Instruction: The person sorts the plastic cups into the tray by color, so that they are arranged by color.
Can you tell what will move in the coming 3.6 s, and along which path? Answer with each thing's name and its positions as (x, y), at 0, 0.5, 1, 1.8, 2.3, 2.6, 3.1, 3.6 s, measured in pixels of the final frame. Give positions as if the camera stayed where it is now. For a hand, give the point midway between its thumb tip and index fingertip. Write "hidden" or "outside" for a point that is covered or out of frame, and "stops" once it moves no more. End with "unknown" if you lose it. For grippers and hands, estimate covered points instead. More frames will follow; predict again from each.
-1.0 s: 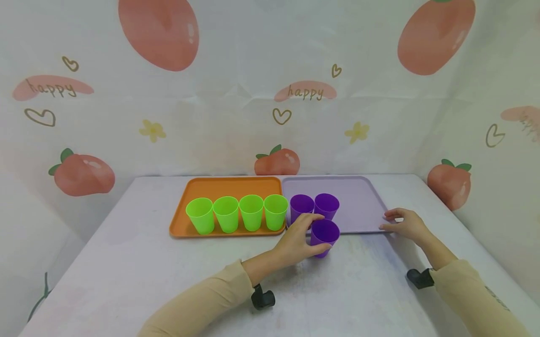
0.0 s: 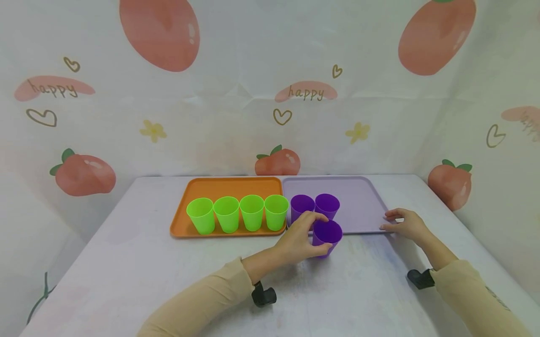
purple plastic cup: (326, 238) (340, 232) (352, 225) (356, 209) (354, 208) (353, 208) stops
left hand: (327, 236) (340, 230) (352, 223) (357, 206) (355, 204) stops

